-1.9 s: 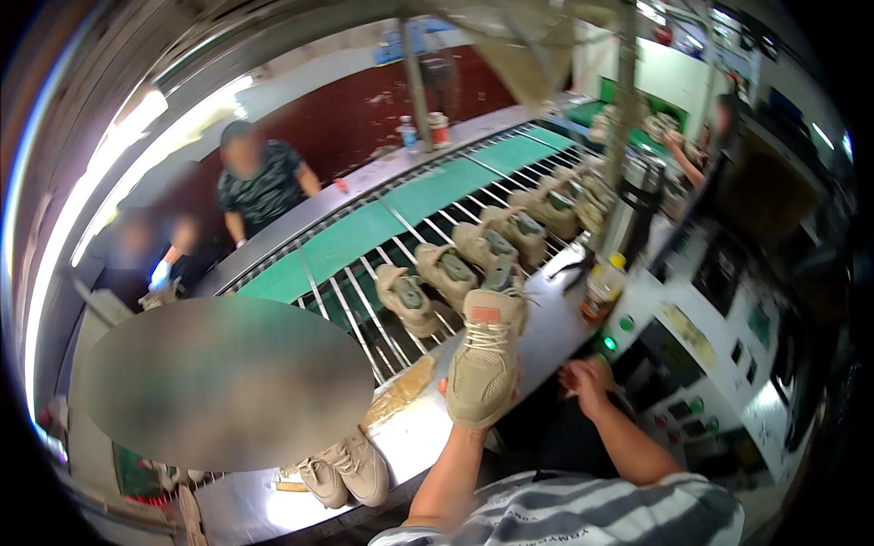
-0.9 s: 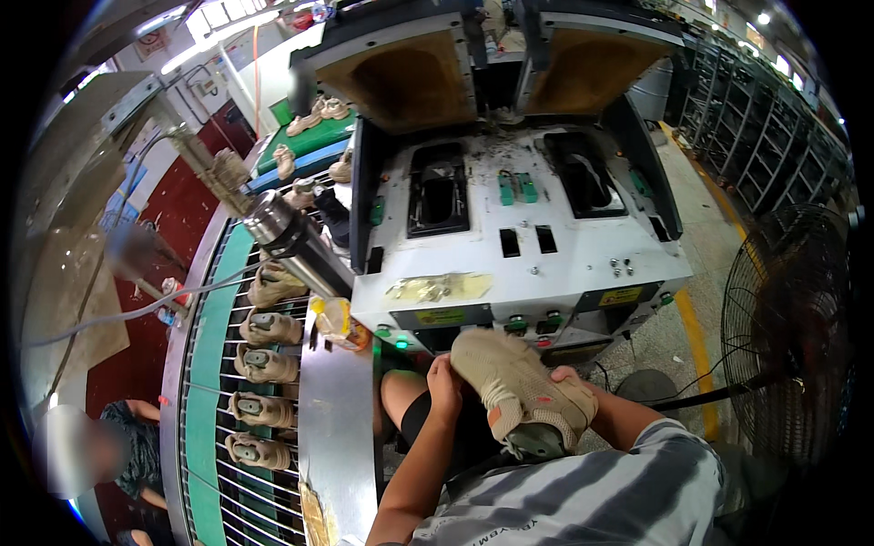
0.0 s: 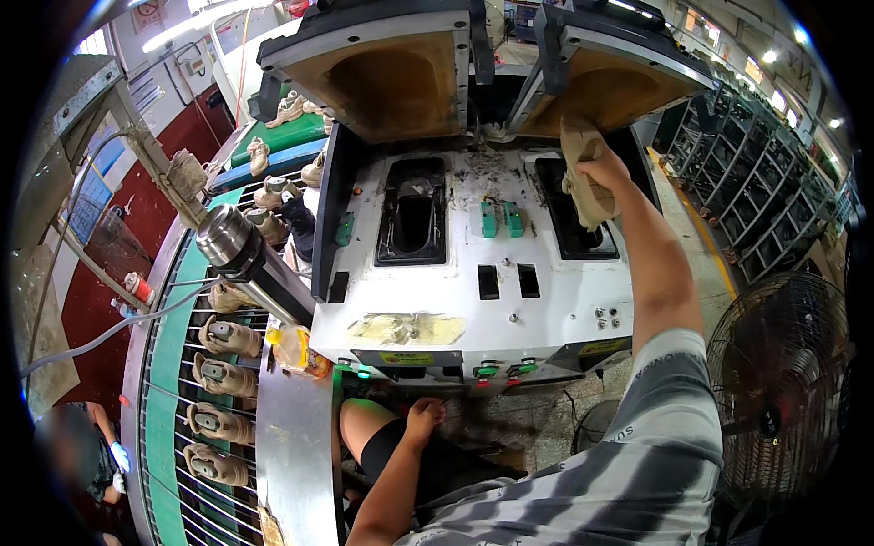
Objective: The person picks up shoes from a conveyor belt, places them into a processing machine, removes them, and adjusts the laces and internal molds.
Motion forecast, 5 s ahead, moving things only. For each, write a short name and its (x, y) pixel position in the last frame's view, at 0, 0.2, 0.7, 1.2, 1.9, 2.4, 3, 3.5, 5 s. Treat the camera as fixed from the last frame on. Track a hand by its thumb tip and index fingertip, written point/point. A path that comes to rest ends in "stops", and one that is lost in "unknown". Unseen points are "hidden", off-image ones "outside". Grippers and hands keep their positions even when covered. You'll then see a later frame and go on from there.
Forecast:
beige sneaker with green last: (587, 171) (580, 196) (582, 198) (582, 198) hidden hidden hidden hidden hidden
left hand: (436, 403)/(439, 402) (437, 401)/(441, 401) (473, 407)/(472, 405) (507, 382)/(508, 381) (287, 432)/(289, 439) (293, 432)/(295, 440) (292, 426)/(295, 432) stops
right hand: (581, 169)/(596, 141) (572, 193)/(586, 170) (628, 291)/(633, 289) (634, 371)/(625, 371) (372, 286)/(373, 281) (433, 179)/(451, 169) (453, 174)/(459, 166) (420, 210)/(426, 196) (491, 448)/(495, 444)

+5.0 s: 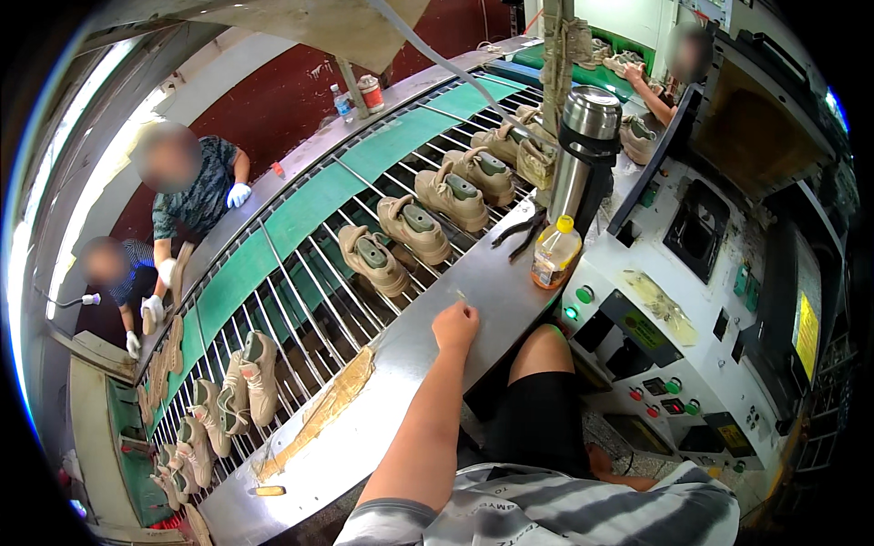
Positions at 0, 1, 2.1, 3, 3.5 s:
left hand: (469, 309)/(465, 314) (475, 306)/(470, 311) (231, 309)/(235, 315) (265, 306)/(269, 311) (241, 359)/(245, 366)
right hand: (581, 450)/(583, 450) (588, 406)/(590, 409) (392, 398)/(397, 394) stops

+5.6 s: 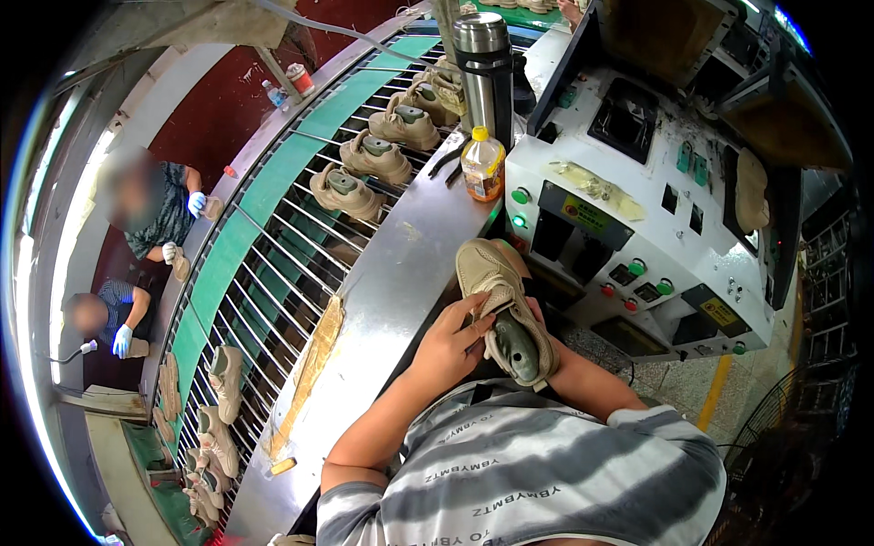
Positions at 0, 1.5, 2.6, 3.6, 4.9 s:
beige sneaker with green last: (503, 311) (512, 309) (502, 324) (499, 330) (647, 148)
left hand: (484, 346)/(494, 317) (489, 325)/(486, 328) (459, 327)/(459, 317) (467, 306)/(466, 293) (404, 311)/(404, 309)
right hand: (529, 295)/(486, 295) (534, 297)/(494, 309) (518, 307)/(483, 316) (508, 312)/(480, 322) (663, 139)/(672, 125)

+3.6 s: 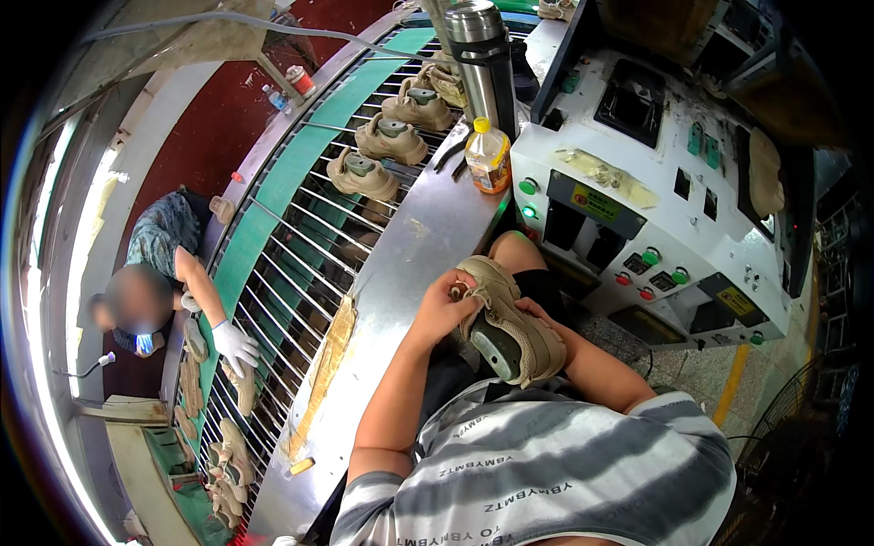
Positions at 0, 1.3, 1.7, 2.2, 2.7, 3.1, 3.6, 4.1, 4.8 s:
beige sneaker with green last: (765, 173) (765, 173) (765, 173) (765, 173) (765, 176) (786, 168) (754, 191) (350, 308) (302, 263)
beige sneaker with green last: (508, 322) (659, 134) (652, 91) (642, 95) (642, 95) hidden hidden hidden hidden
left hand: (476, 299)/(474, 286) (417, 302)/(417, 300) (422, 301)/(423, 300) (499, 250)/(497, 240) (473, 253)/(480, 246) (416, 289)/(420, 282) (467, 270)/(478, 252) (343, 333)/(351, 311) (305, 247)/(292, 251)
right hand: (518, 304)/(490, 314) (673, 122)/(682, 106) (642, 70)/(669, 63) (659, 127)/(667, 112) (759, 179)/(778, 178) (764, 190)/(792, 198) (744, 218)/(739, 206) (584, 236)/(578, 229) (611, 352)/(615, 354)

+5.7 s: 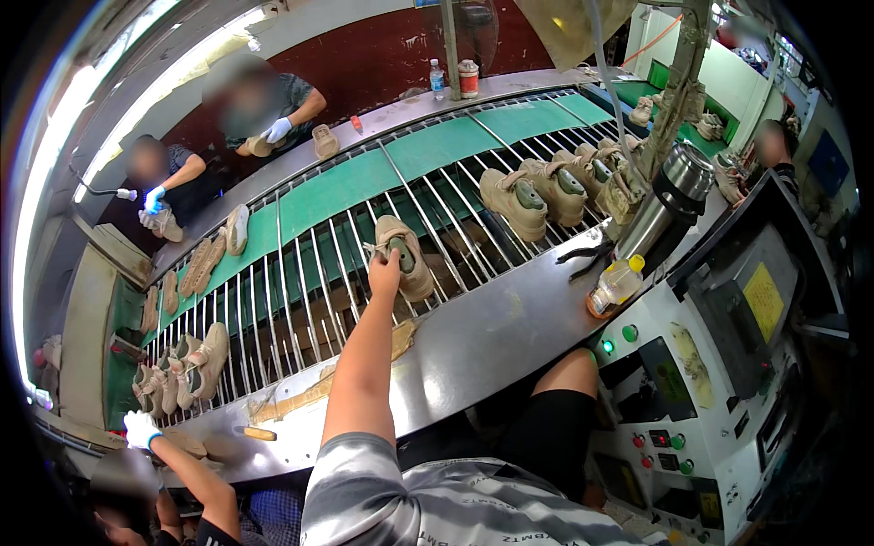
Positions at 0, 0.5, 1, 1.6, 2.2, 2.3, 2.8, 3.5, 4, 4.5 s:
beige sneaker with green last: (404, 257) (431, 244) stops
left hand: (396, 255)/(387, 260) (317, 377)/(320, 385) (332, 369)/(335, 376) (338, 363)/(343, 370) (336, 363)/(341, 370) (336, 364)/(340, 371) (334, 365)/(339, 373) (333, 365)/(334, 375) (396, 363)/(398, 374) (464, 367)/(456, 374)
right hand: (582, 483)/(584, 487) (581, 475)/(583, 479) (533, 354)/(535, 350) (505, 329)/(508, 326) (512, 334)/(513, 331) (512, 335)/(513, 332) (516, 339)/(516, 336) (600, 445)/(601, 443) (693, 365)/(703, 357) (745, 287)/(766, 307)

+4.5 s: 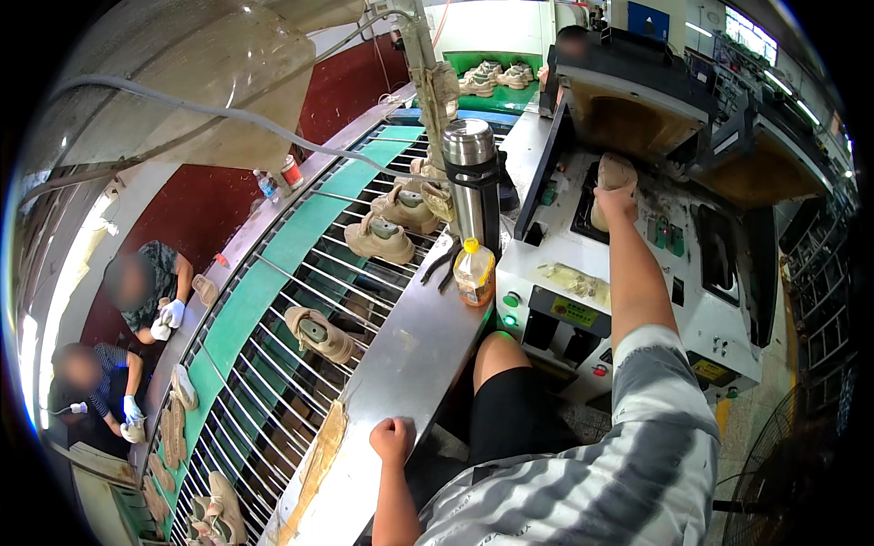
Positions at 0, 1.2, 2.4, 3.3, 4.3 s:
beige sneaker with green last: (613, 188) (290, 408) (303, 377) stops
beige sneaker with loose laces: hidden hidden (226, 425) (224, 426) (282, 406)
left hand: (397, 422)/(397, 430) (285, 450)/(288, 433) (298, 418)/(268, 417) (232, 432)/(220, 428) (294, 458)/(287, 434)
right hand: (596, 193)/(630, 191) (547, 301)/(546, 294) (495, 355)/(496, 356) (491, 381)/(492, 381) (415, 418)/(407, 385)

